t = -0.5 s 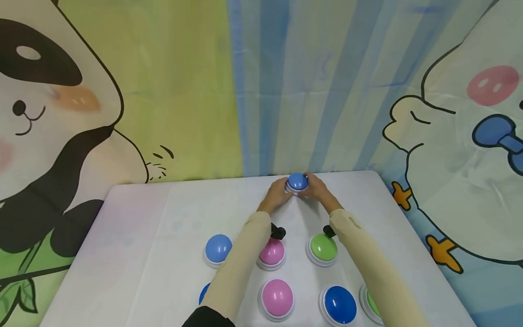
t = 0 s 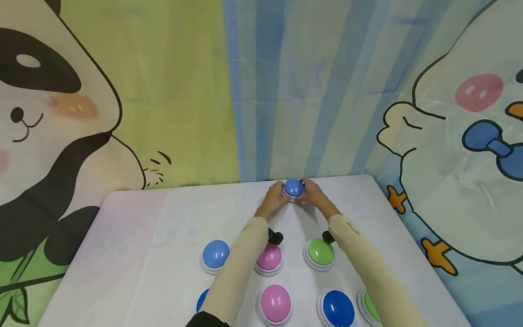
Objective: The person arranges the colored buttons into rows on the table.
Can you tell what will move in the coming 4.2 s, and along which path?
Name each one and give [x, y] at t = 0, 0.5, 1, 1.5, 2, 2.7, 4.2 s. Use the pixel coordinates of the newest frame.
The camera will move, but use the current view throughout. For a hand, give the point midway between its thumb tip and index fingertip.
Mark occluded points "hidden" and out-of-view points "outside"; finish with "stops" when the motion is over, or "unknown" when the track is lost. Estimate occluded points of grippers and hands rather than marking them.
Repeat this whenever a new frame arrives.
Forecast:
light blue round button: [294, 189] [294, 187] [296, 190] [301, 203] [307, 215] [322, 219] [367, 244]
left hand: [286, 191] [287, 189] [289, 193] [294, 205] [300, 218] [317, 221] [362, 247]
right hand: [296, 190] [297, 189] [298, 193] [304, 207] [310, 219] [326, 222] [370, 249]

